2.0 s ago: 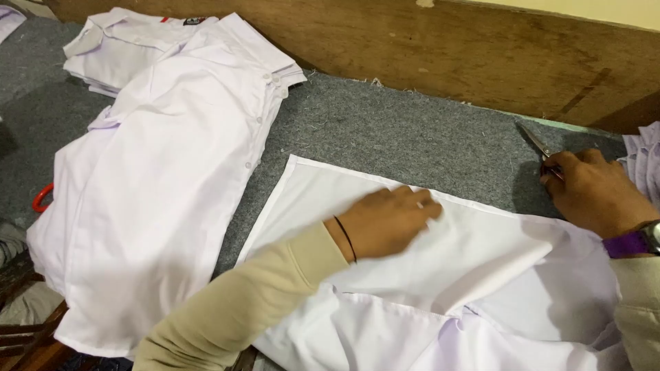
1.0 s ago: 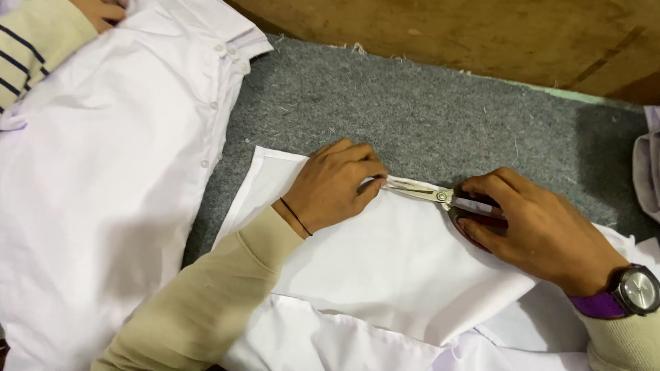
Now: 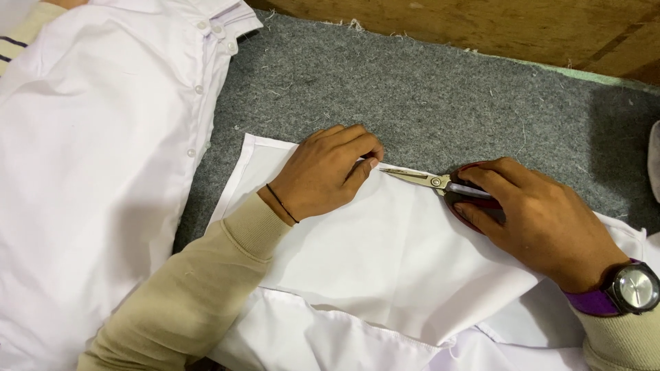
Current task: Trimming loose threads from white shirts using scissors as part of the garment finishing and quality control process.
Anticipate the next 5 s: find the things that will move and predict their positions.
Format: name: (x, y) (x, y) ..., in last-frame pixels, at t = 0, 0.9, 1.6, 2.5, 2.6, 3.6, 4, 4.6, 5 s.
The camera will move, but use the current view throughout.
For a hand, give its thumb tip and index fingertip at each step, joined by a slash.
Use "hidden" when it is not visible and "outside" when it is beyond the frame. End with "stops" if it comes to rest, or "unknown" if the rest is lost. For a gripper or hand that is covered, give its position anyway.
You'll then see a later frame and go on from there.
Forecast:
red-handled scissors: (452, 187) (454, 187) (452, 184) (457, 187) (457, 185) (443, 186) (440, 184) (439, 184) (451, 180)
right hand: (462, 209)/(457, 172) (462, 211)/(462, 173) (462, 207)/(457, 169) (466, 209)/(463, 169) (466, 208)/(462, 169) (447, 210)/(446, 171) (445, 209)/(444, 171) (445, 207)/(443, 171) (458, 204)/(457, 167)

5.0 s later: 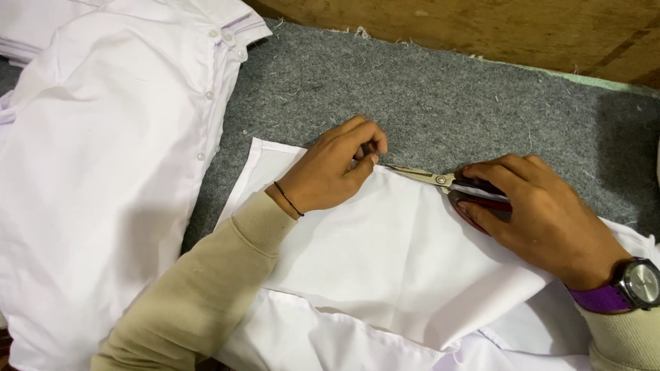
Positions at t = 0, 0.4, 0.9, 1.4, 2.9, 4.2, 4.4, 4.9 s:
red-handled scissors: (456, 184) (469, 182) (458, 190) (456, 189) (457, 191) (448, 189) (452, 188) (457, 180)
white shirt: (423, 280) (419, 280) (415, 285) (413, 284) (414, 290) (415, 288) (418, 285) (419, 283)
left hand: (368, 157)/(381, 156) (384, 173)/(387, 173) (382, 164)/(386, 170) (375, 154)/(388, 158) (389, 164)/(386, 169) (378, 155)/(387, 152) (369, 164)/(385, 156) (375, 175)/(385, 161)
right hand: (462, 208)/(462, 172) (484, 207)/(479, 168) (471, 213)/(465, 177) (466, 212)/(462, 176) (471, 212)/(463, 178) (457, 212)/(454, 178) (460, 213)/(459, 174) (466, 206)/(463, 168)

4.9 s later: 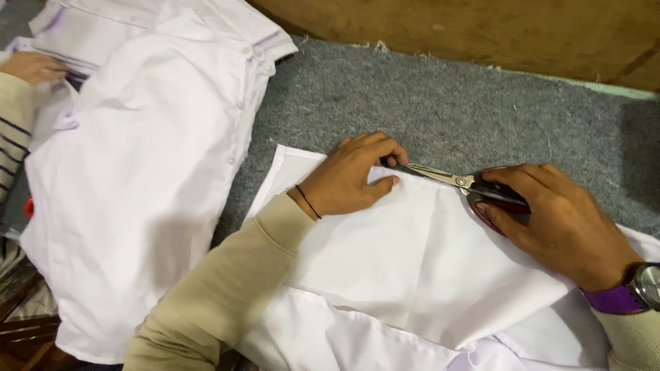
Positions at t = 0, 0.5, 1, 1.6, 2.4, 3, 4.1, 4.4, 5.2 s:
red-handled scissors: (474, 187) (481, 180) (479, 193) (464, 193) (446, 187) (448, 190) (445, 188) stops
white shirt: (435, 286) (439, 289) (452, 299) stops
left hand: (393, 181)/(403, 167) (403, 177)/(405, 178) (401, 168)/(401, 173) stops
right hand: (484, 212)/(481, 175) (485, 204)/(488, 172) (488, 214)/(483, 182) (471, 215)/(467, 183) (450, 208)/(450, 175) (456, 212)/(453, 179) (452, 211)/(450, 179) stops

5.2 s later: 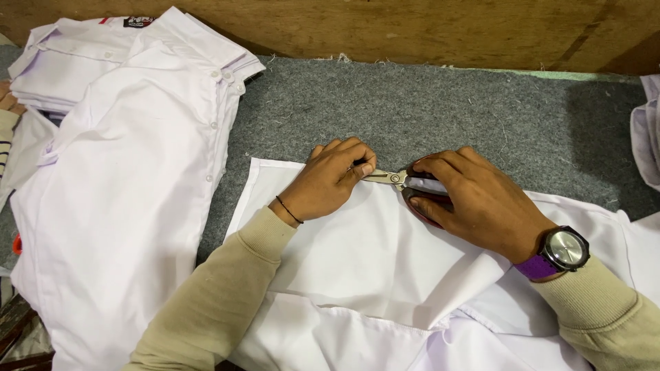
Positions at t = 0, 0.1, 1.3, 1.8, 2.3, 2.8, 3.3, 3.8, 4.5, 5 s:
red-handled scissors: (408, 181) (408, 182) (432, 182) (428, 183) (424, 183) (421, 185) (420, 185) (460, 148) (480, 136) (480, 136)
left hand: (366, 165)/(365, 176) (365, 165)/(365, 176) (353, 171)/(360, 176) (344, 175)/(359, 175) (345, 173)/(361, 175) (353, 172)/(364, 177) (353, 171)/(364, 176) (292, 141)/(307, 119) (368, 192)/(370, 177) (363, 187)/(361, 190)
right hand: (415, 203)/(414, 171) (415, 201)/(413, 171) (444, 201)/(430, 169) (440, 199)/(430, 169) (434, 201)/(426, 170) (428, 203)/(422, 173) (428, 203)/(420, 174) (461, 168)/(460, 134) (410, 201)/(401, 176) (419, 199)/(421, 195)

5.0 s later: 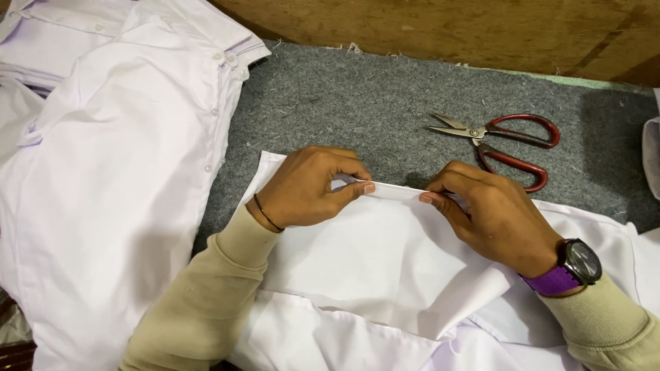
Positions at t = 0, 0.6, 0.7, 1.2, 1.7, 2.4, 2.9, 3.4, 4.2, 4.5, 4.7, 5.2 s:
white shirt: (433, 286) (425, 280) (424, 279) (416, 271) (416, 279) (419, 295) (418, 300) (429, 301) (417, 289) (410, 289) stops
left hand: (372, 187)/(370, 189) (338, 170)/(339, 173) (335, 168)/(343, 165) (307, 163)/(309, 165) (279, 149)/(282, 152) (266, 147)/(269, 150) (261, 153)/(270, 141) (256, 148)/(260, 138) (265, 146)/(293, 113) (375, 195)/(389, 177) stops
right hand: (428, 201)/(429, 197) (454, 188)/(450, 188) (460, 184)/(456, 187) (490, 179)/(487, 175) (526, 197)/(532, 202) (657, 229)/(654, 225) outside outside (549, 211)/(552, 189) (563, 204)/(559, 198) (571, 206)/(562, 196) (581, 215)/(566, 201)

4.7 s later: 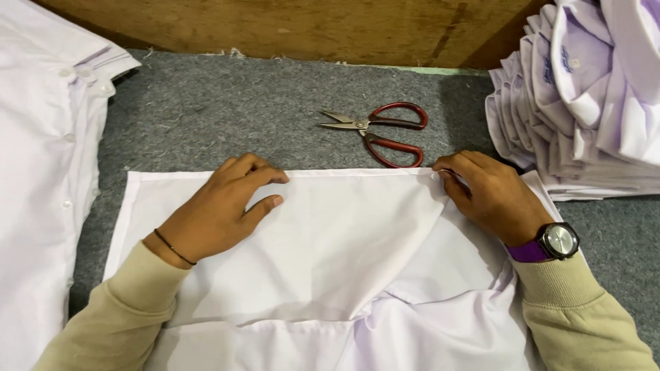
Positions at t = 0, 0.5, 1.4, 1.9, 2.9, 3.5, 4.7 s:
white shirt: (335, 283) (333, 284) (369, 288) (369, 288) (372, 288) stops
left hand: (279, 200)/(286, 181) (276, 200)/(285, 183) (432, 172)/(433, 171) (428, 181)/(436, 174) (435, 182)/(440, 174) (420, 181)/(435, 173) (433, 179)/(433, 170)
right hand: (444, 177)/(437, 170) (452, 183)/(440, 173) (449, 187)/(454, 176) (452, 187)/(456, 178) (464, 186)/(461, 176) (449, 185)/(446, 177) (461, 179)/(453, 170)

